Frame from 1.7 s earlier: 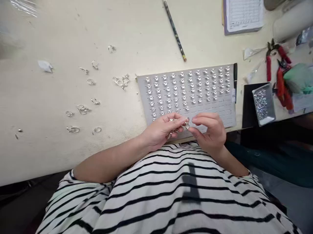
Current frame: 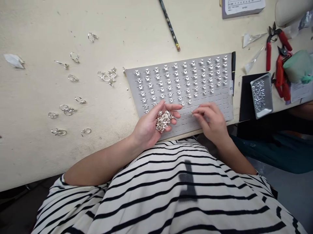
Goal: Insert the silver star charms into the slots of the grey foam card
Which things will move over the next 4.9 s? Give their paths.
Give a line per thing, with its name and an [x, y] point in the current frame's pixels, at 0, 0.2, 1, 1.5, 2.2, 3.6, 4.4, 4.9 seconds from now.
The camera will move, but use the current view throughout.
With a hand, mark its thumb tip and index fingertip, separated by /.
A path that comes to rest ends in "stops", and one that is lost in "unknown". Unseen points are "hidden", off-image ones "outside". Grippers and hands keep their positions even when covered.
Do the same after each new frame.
bunch of silver star rings: [164, 120] [164, 121] [172, 132] [175, 132] [175, 136] [174, 134] [174, 133] [173, 132]
silver star ring: [193, 114] [197, 101] stops
silver star ring: hidden hidden hidden [183, 130] [206, 104] [206, 108] [204, 98] [205, 98]
left hand: [167, 97]/[181, 108] [169, 98]/[181, 108] [175, 111]/[183, 132] [187, 118]/[187, 128] [191, 125]/[185, 133] [189, 123]/[186, 130] [188, 122]/[185, 130] [180, 118]/[186, 124]
right hand: [194, 115]/[191, 113] [200, 101]/[197, 101] [173, 134]/[173, 123] [188, 130]/[182, 123] [209, 105]/[207, 102] [214, 111]/[212, 105] [206, 97]/[205, 97] [184, 136]/[183, 124]

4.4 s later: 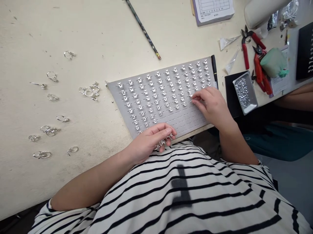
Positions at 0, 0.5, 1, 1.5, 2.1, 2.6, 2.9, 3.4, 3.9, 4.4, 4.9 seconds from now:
silver star ring: hidden hidden [173, 135] [204, 99] [203, 98] [205, 93] stops
silver star ring: hidden hidden hidden hidden hidden hidden hidden hidden [175, 133] [209, 98] [212, 95]
left hand: [175, 128]/[175, 137] [169, 124]/[176, 130] [174, 128]/[177, 130] [175, 127]/[179, 133] [174, 127]/[178, 133] [174, 127]/[178, 133] [175, 129]/[179, 133] [174, 130]/[181, 129] [175, 132]/[178, 123] [176, 132]/[180, 132] [175, 131]/[179, 132]
right hand: [193, 100]/[192, 100] [175, 142]/[172, 130] [177, 141]/[177, 139] [207, 99]/[207, 100] [202, 98]/[207, 101] [207, 92]/[202, 93] [205, 91]/[207, 90] [178, 137]/[178, 131] [178, 134]/[176, 136] [213, 98]/[209, 96] [215, 96]/[212, 94]

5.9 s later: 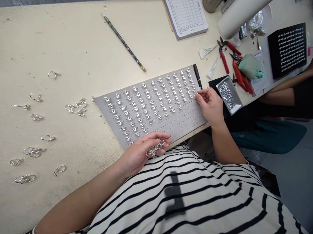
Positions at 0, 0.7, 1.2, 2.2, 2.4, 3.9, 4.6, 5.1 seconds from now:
bunch of silver star rings: [155, 150] [156, 150] [157, 151] [158, 160] hidden [158, 163] [159, 162] [159, 156]
silver star ring: hidden hidden [163, 144] [163, 130] [155, 129] [152, 128] stops
left hand: [164, 138]/[169, 138] [161, 136]/[169, 137] [166, 136]/[171, 140] [171, 146]/[175, 153] [174, 150]/[178, 158] [171, 146]/[176, 154] stops
right hand: [197, 96]/[197, 94] [170, 149]/[166, 140] [170, 143]/[164, 143] [167, 129]/[166, 129] [159, 129]/[159, 128] [158, 128]/[154, 125] [153, 128]/[159, 129] [154, 128]/[157, 129]

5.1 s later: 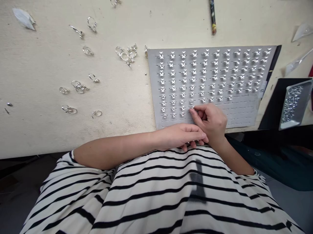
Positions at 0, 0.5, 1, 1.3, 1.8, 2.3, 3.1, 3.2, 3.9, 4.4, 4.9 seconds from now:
bunch of silver star rings: [188, 139] [190, 134] [190, 135] [191, 136] [190, 137] [190, 136] [190, 137] [190, 137] [191, 134] [190, 133] [189, 131]
silver star ring: hidden hidden [197, 134] [202, 134] [212, 111] [217, 110] [203, 108] stops
silver star ring: hidden hidden hidden hidden hidden hidden hidden hidden hidden [200, 127] [207, 129]
left hand: [210, 136]/[208, 144] [199, 117]/[207, 131] [203, 122]/[204, 130] [206, 125]/[207, 131] [207, 127]/[206, 133] [205, 125]/[206, 133] [209, 127]/[207, 135] [208, 127]/[207, 135] [201, 119]/[210, 129] [200, 120]/[208, 124] [210, 124]/[211, 126]
right hand: [191, 110]/[194, 112] [204, 136]/[205, 125] [198, 135]/[199, 136] [204, 133]/[205, 134] [215, 115]/[215, 113] [222, 114]/[222, 109] [206, 110]/[202, 107] [205, 110]/[200, 108] [214, 114]/[215, 108] [202, 130]/[199, 127] [208, 132]/[208, 130]

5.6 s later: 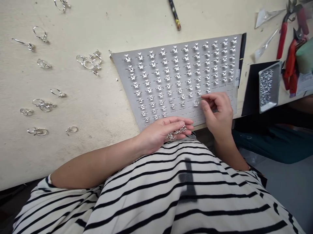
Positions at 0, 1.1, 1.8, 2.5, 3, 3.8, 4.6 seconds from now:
silver star ring: [197, 101] [182, 104] stops
silver star ring: hidden hidden [189, 123] [189, 125] [211, 104] [199, 99] [200, 100]
left hand: [187, 122]/[192, 124] [181, 115]/[192, 120] [186, 118]/[192, 118] [191, 123]/[186, 123] [192, 126]/[186, 124] stops
right hand: [203, 102]/[202, 98] [198, 112]/[198, 109] [192, 123]/[188, 122] [192, 128]/[191, 124] [212, 109]/[209, 107] [201, 97]/[201, 97] [199, 102]/[204, 104]

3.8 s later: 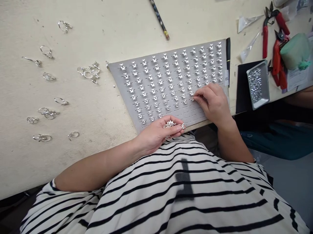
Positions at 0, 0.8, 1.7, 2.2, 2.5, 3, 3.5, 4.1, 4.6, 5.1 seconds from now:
bunch of silver star rings: [169, 127] [169, 127] [169, 127] [169, 127] [169, 127] [169, 128] [169, 128] [179, 129] [195, 121] [193, 118]
silver star ring: [182, 126] [183, 126] [182, 126] [182, 125] [183, 126] [189, 122] [200, 98] [202, 98] hidden hidden
silver star ring: hidden hidden hidden hidden hidden [182, 124] [183, 125] [195, 122] [210, 116] [209, 89]
left hand: [186, 126]/[181, 125] [186, 125]/[181, 125] [185, 125]/[181, 125] [186, 124]/[181, 124] [187, 128]/[178, 127] [186, 124]/[181, 128] [186, 124]/[180, 128] [196, 121]/[191, 125] [214, 115]/[205, 117] [198, 102]/[209, 106]
right hand: [194, 97]/[194, 97] [192, 102]/[197, 104] [190, 100]/[195, 108] [197, 116]/[198, 117] [181, 132]/[184, 129] [191, 123]/[189, 123] [202, 99]/[198, 99] [206, 110]/[203, 105] [207, 120]/[210, 114] [213, 92]/[208, 88]

